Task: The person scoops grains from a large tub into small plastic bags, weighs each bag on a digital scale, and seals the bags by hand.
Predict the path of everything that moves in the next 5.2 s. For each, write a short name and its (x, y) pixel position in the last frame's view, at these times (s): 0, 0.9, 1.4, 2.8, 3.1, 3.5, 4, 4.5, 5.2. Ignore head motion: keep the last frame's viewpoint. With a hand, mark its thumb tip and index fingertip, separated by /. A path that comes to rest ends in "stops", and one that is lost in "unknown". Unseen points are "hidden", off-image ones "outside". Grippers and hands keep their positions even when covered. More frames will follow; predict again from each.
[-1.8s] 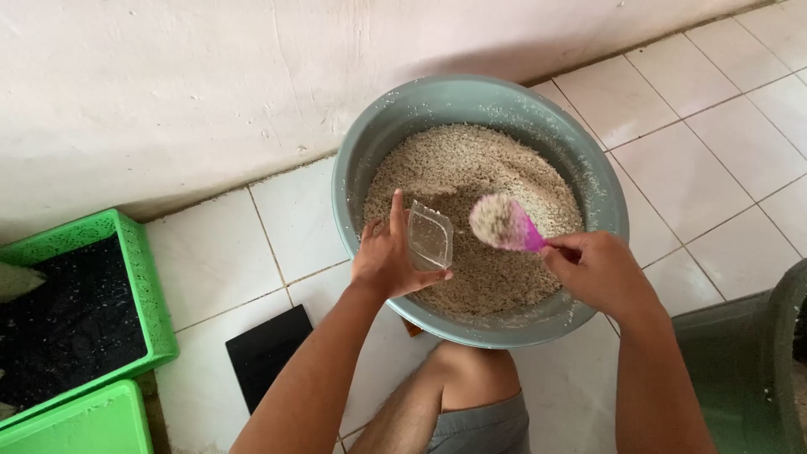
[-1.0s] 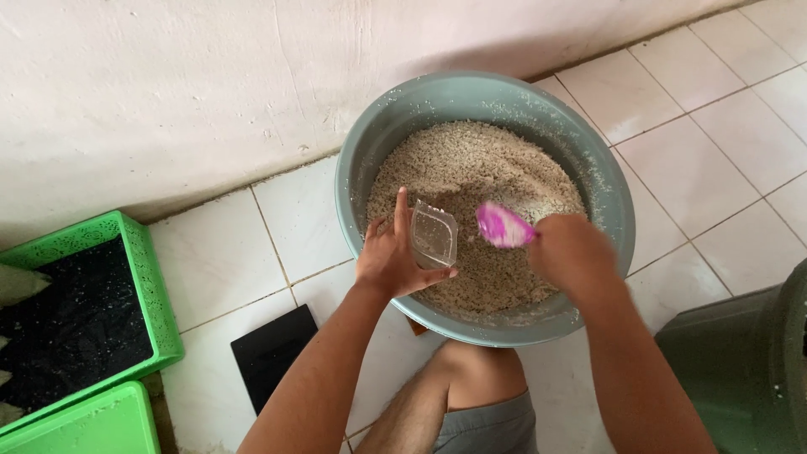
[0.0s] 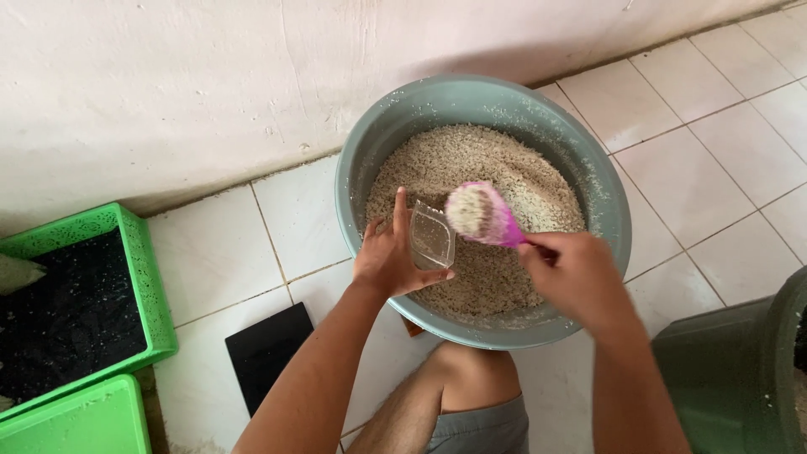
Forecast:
pink plastic scoop: (494, 221) (496, 267) (494, 274) (473, 262) (479, 259) (500, 209) (472, 229) (467, 282) (507, 224)
right hand: (521, 254)/(516, 247) (519, 263)/(522, 273) (517, 276)/(538, 296) (490, 261)/(490, 266) (510, 270)/(517, 278) (533, 247)/(524, 235) (509, 258)/(503, 248) (486, 281)/(490, 280) (540, 260)/(534, 248)

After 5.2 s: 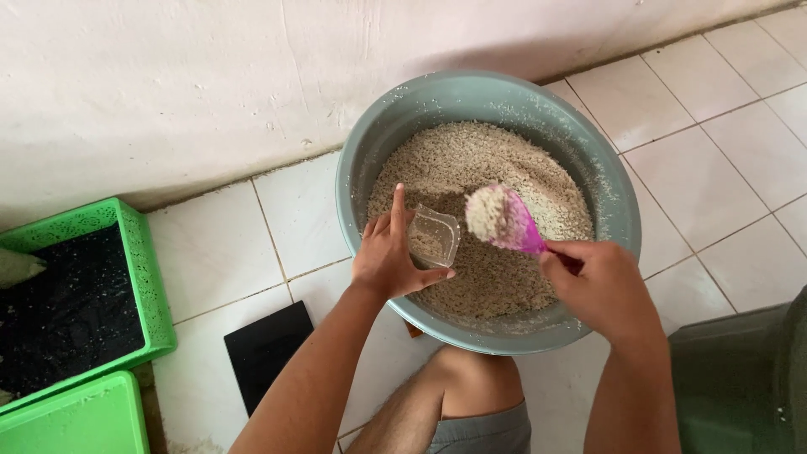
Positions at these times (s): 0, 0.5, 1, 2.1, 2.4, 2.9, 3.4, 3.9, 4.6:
pink plastic scoop: (514, 226) (488, 221) (467, 255) (470, 237) (457, 235) (487, 270) (480, 257) (483, 232) (466, 263)
right hand: (548, 264)/(542, 251) (523, 258)/(521, 245) (475, 258)/(487, 268) (500, 254)/(511, 273) (497, 265)/(502, 263) (505, 272)/(513, 269) (505, 270)/(511, 290) (514, 256)/(511, 258) (486, 266)/(487, 279)

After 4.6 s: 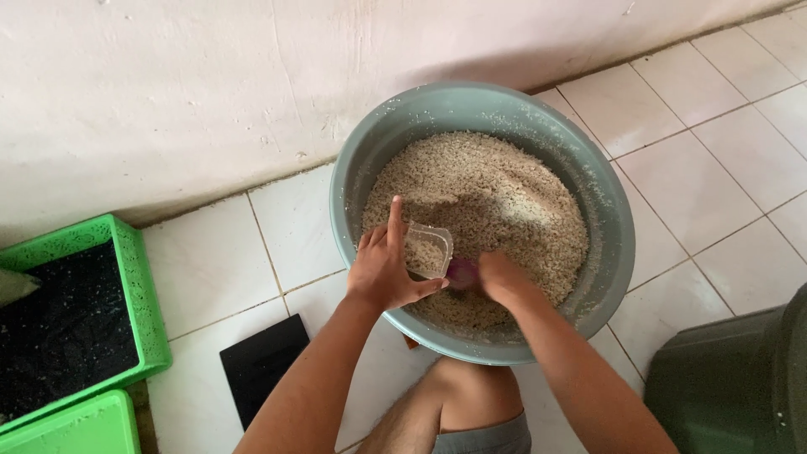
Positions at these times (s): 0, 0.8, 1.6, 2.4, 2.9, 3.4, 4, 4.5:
pink plastic scoop: (463, 271) (489, 242) (505, 242) (497, 307) stops
small clear plastic bag: (426, 252) (425, 252) (429, 252) (435, 248) (493, 271) (486, 296) (483, 290) (472, 294)
left hand: (441, 284)/(394, 200) (441, 284)/(395, 200) (443, 287)/(397, 197) (428, 292)/(404, 199) (441, 253)/(449, 238) (477, 268)/(477, 260) (460, 262)/(462, 254) (449, 264)/(450, 263)
right hand: (483, 273)/(484, 286) (520, 274)/(516, 262) (535, 282)/(532, 263) (470, 262)/(463, 253) (532, 258)/(529, 251) (515, 278)/(510, 272) (517, 280)/(507, 273) (507, 286)/(497, 280)

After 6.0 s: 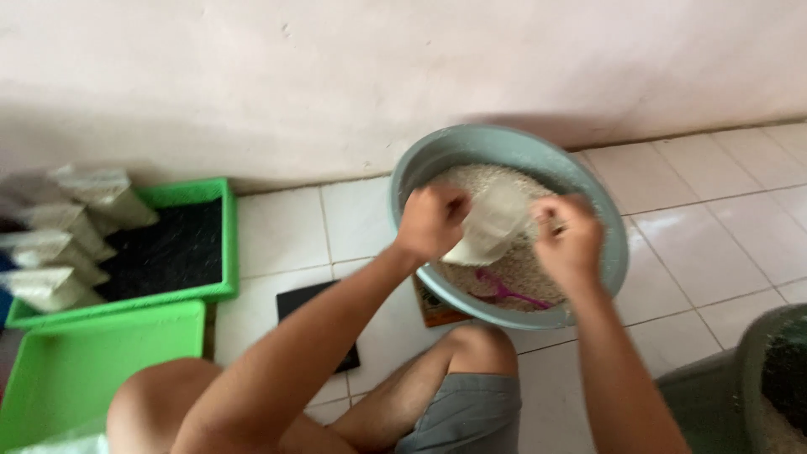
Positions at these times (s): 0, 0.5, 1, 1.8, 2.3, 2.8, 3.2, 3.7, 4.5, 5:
pink plastic scoop: (502, 291) (502, 291) (502, 291) (502, 291) (503, 284) (504, 278) (509, 279) (491, 229) (504, 239) (487, 241)
small clear plastic bag: (488, 224) (359, 250) (314, 286) (325, 296) stops
left hand: (463, 205)/(458, 219) (325, 233)/(327, 235) (287, 290)/(293, 291) (284, 308)/(287, 297) (269, 289)/(273, 282) (259, 288)/(256, 284) (262, 304)/(262, 289) (275, 321)/(280, 312) (291, 308)/(296, 302) (289, 310)/(299, 303)
right hand: (539, 211)/(537, 213) (403, 227)/(403, 230) (339, 278)/(336, 277) (352, 300)/(350, 282) (448, 254)/(449, 246) (524, 286)/(538, 293) (534, 290)/(536, 299) (517, 244)/(520, 259) (527, 258)/(529, 273) (506, 252)/(505, 265)

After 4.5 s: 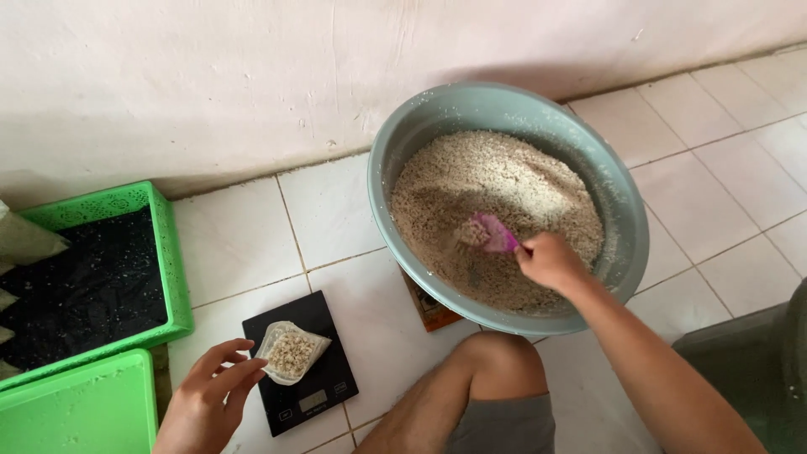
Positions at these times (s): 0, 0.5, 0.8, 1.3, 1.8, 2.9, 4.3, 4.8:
pink plastic scoop: (494, 235) (474, 239) (479, 242) (492, 222) (353, 275) (478, 190) (484, 222) (398, 257)
left hand: (255, 378)/(260, 369) (253, 382)/(266, 369) (252, 379)/(243, 337) (253, 368)/(236, 314) (259, 350)/(220, 297) (254, 360)/(244, 303) (193, 342)/(152, 325) (251, 359)/(209, 307)
right hand: (523, 254)/(526, 270) (498, 249)/(498, 264) (509, 254)/(510, 262) (526, 257)/(525, 260) (381, 306)/(379, 305) (503, 238)/(495, 230) (510, 244)/(512, 255) (427, 291)/(425, 286)

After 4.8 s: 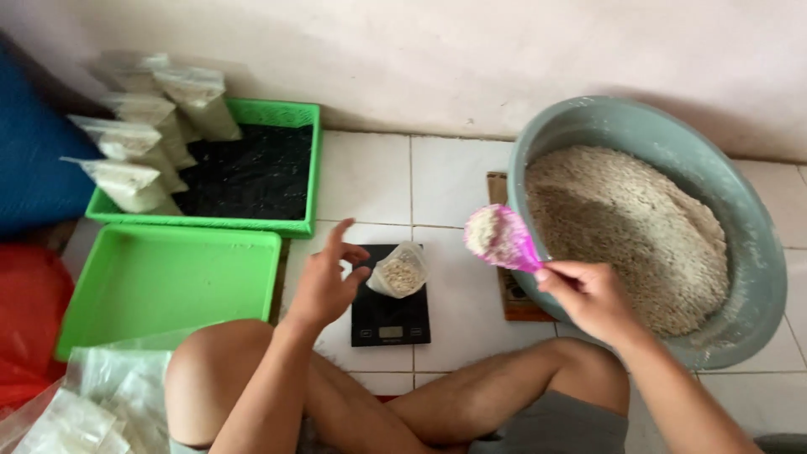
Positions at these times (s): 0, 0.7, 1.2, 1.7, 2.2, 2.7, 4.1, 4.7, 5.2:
pink plastic scoop: (507, 242) (452, 246) (601, 203) (573, 227) (565, 232) (602, 234) (516, 211) (598, 230) (564, 248)
left hand: (366, 277)/(350, 221) (368, 276)/(363, 226) (349, 278)/(343, 250) (350, 281)/(333, 257) (344, 283)/(332, 256) (349, 280)/(346, 258) (368, 276)/(371, 261) (355, 291)/(359, 265) (363, 302)/(348, 256)
right hand: (539, 275)/(534, 271) (486, 268)/(482, 260) (623, 243)/(619, 241) (599, 248)/(590, 266) (586, 255)/(585, 257) (623, 266)/(621, 266) (545, 253)/(540, 247) (621, 261)/(622, 255) (584, 264)/(579, 265)

